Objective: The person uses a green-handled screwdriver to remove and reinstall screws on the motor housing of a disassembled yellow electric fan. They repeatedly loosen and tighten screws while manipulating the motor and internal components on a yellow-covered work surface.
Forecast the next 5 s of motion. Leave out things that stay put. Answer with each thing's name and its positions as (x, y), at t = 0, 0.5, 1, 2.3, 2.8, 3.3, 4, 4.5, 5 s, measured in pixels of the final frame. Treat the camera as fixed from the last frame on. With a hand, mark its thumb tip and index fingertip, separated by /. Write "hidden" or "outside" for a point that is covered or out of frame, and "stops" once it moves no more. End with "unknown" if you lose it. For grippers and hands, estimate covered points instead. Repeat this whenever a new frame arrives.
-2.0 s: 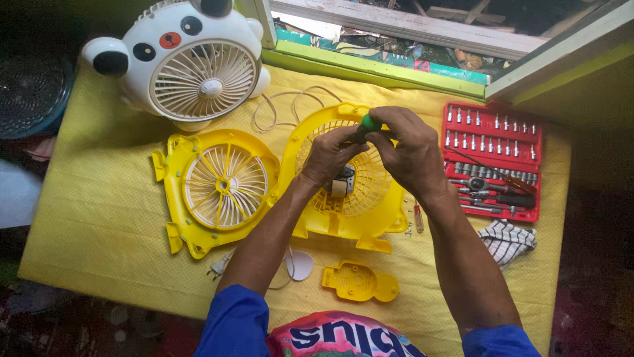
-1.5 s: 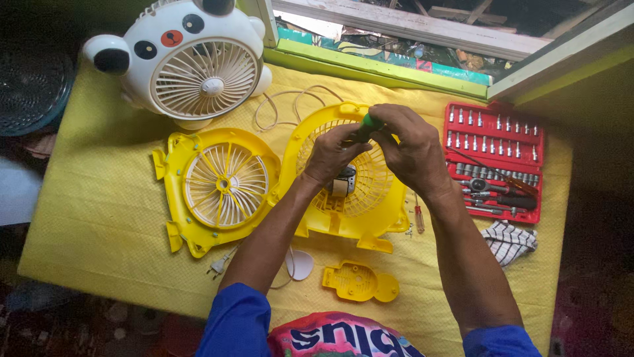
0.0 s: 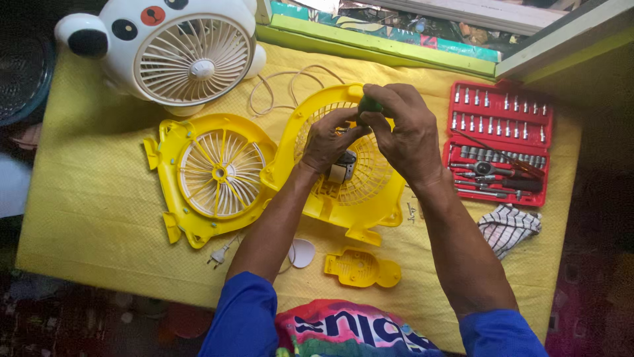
green-handled screwdriver: (369, 106) (369, 108) (373, 109) (389, 117) (420, 143) (411, 154) (401, 149) (400, 149) (405, 143)
left hand: (366, 132)/(362, 110) (364, 129)/(362, 109) (367, 133)/(366, 115) (348, 119)/(347, 96) (303, 141)/(289, 107) (315, 144)/(320, 113) (321, 139)/(329, 116) (320, 139)/(329, 113) (322, 140)/(333, 112)
right hand: (365, 116)/(369, 89) (372, 126)/(373, 88) (357, 115)/(383, 101) (373, 123)/(391, 93) (440, 140)/(460, 125) (426, 156)/(445, 142) (412, 149)/(429, 134) (413, 151)/(429, 137) (413, 144)/(431, 128)

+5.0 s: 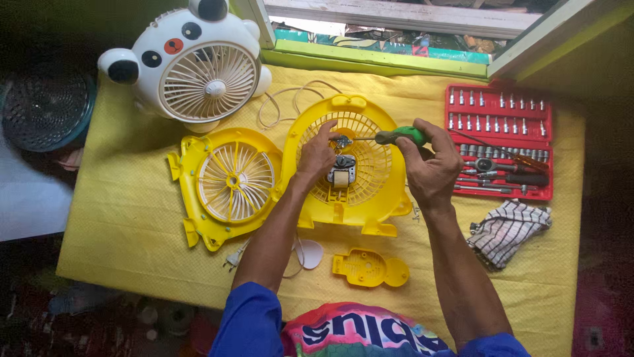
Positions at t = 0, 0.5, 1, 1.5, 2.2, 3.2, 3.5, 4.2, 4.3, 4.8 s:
green-handled screwdriver: (392, 137) (385, 135) (385, 134) (377, 131) (361, 129) (341, 123) (332, 117) (325, 119) stops
left hand: (325, 148)/(333, 122) (326, 149)/(334, 121) (326, 149)/(334, 121) (334, 144)/(336, 127) (328, 139)/(329, 133) (330, 141)/(332, 133) (331, 142)/(336, 134) (332, 135)/(335, 125) stops
right hand: (400, 138)/(415, 121) (393, 137)/(406, 118) (394, 136)/(406, 117) (383, 135)/(395, 113) (366, 132)/(375, 111) (341, 129)/(345, 105) (329, 122)/(329, 95) (328, 117)/(324, 95) (328, 116)/(325, 97) (329, 113)/(325, 105)

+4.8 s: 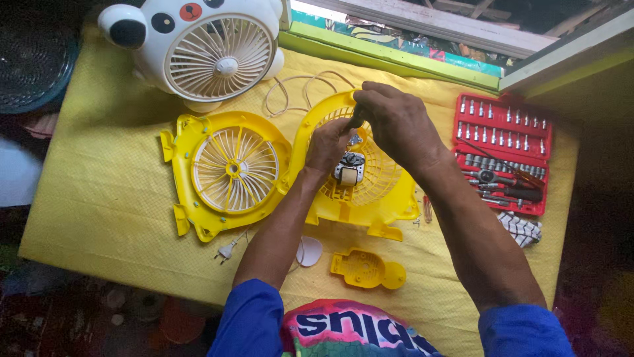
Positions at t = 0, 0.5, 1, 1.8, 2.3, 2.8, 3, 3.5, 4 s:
green-handled screwdriver: (357, 116) (364, 111) (359, 107) (366, 114) (398, 119) (395, 121) (395, 120) (392, 122) (391, 115)
left hand: (353, 131)/(355, 120) (354, 131)/(355, 123) (353, 132)/(355, 122) (353, 134)/(354, 125) (377, 139)/(377, 131) stops
right hand: (363, 111)/(361, 101) (359, 108)/(378, 103) (342, 98)/(375, 103) (368, 116)/(368, 94) (404, 119)/(409, 94) (401, 124)/(405, 99) (400, 123)/(404, 99) (395, 126)/(397, 101) (382, 122)/(399, 107)

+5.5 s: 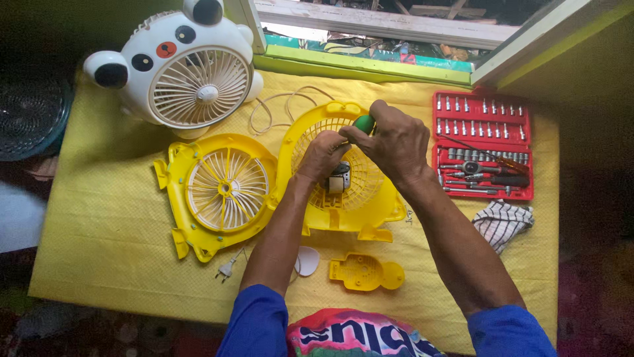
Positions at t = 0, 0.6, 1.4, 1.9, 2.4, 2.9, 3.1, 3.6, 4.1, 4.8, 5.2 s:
green-handled screwdriver: (362, 126) (385, 133) (385, 137) (408, 165) (422, 215) (417, 233) (409, 229) (388, 219) (387, 208) (398, 191) (390, 187)
metal fan motor: (338, 178) (338, 178) (338, 178) (338, 178) (329, 183) (328, 184) (326, 179) (328, 178) (330, 180) (325, 176) (325, 176)
left hand: (346, 145)/(347, 139) (331, 146)/(339, 128) (339, 150)/(342, 131) (328, 157)/(328, 142) (327, 205)/(327, 195) (310, 205)/(315, 195) (310, 192)/(314, 180) (324, 203)/(328, 155) (323, 193)/(334, 153) (298, 170)/(292, 141) (301, 169)/(294, 142)
right hand: (342, 131)/(377, 128) (384, 127)/(404, 128) (383, 133)/(402, 131) (420, 170)/(437, 158) (431, 227)/(449, 213) (434, 244)/(447, 230) (426, 243)/(439, 229) (404, 234)/(418, 222) (404, 223)/(418, 210) (418, 202)/(427, 191) (411, 196)/(419, 185)

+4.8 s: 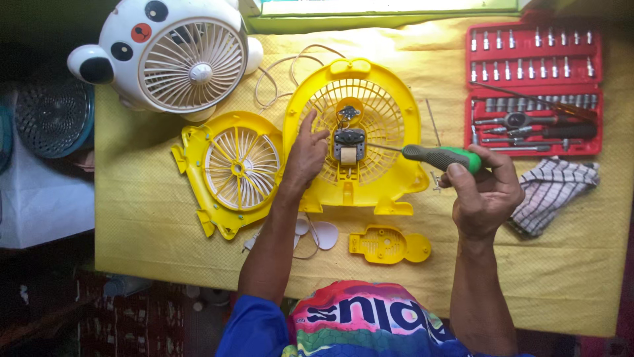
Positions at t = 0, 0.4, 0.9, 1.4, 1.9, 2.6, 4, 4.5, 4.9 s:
green-handled screwdriver: (432, 156) (421, 151) (436, 164) (497, 213) (514, 247) (483, 212) (472, 197) stops
left hand: (321, 141)/(312, 111) (324, 141)/(315, 111) (322, 138)/(327, 133) (391, 183)/(389, 176) (450, 253)/(457, 234) (436, 218)/(441, 214) (444, 184)/(440, 176) (445, 186)/(438, 182) (441, 184)/(435, 183)
right hand: (457, 167)/(469, 153) (448, 160)/(459, 146) (468, 174)/(481, 160) (523, 220)/(548, 205) (555, 236)/(560, 220) (509, 204)/(514, 188) (455, 189)/(455, 182) (454, 192)/(456, 184) (465, 197)/(465, 188)

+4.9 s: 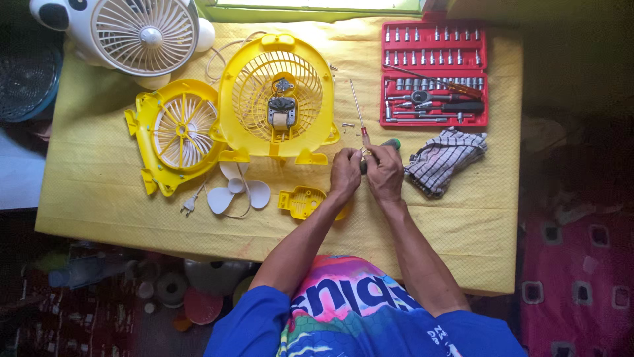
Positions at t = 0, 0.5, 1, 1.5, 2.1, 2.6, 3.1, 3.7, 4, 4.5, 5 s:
metal fan motor: (281, 113) (281, 113) (281, 113) (289, 117) (291, 122) (288, 121) (287, 125) (288, 126) (287, 127) (296, 128) (306, 131)
small metal screw: hidden (361, 155) (352, 138) (302, 108) (294, 91) (303, 90) (309, 86) (306, 94) (300, 96) (293, 98) (293, 110)
left hand: (359, 152)/(356, 153) (363, 154)/(365, 158) (348, 155)/(356, 141) (268, 114)/(273, 103) (282, 108)/(284, 94) (283, 104)/(283, 97) (280, 105)/(281, 99) (282, 108)/(283, 100) (281, 110)/(283, 107) (283, 127)/(284, 97) (287, 133)/(288, 102)
right hand: (369, 155)/(369, 147) (367, 162)/(364, 151) (355, 145)/(356, 138) (306, 112)/(308, 106) (301, 97)/(299, 87) (308, 95)/(307, 86) (314, 91)/(314, 84) (310, 96)/(310, 89) (304, 98)/(304, 92) (297, 101)/(295, 96) (297, 112)/(296, 107)

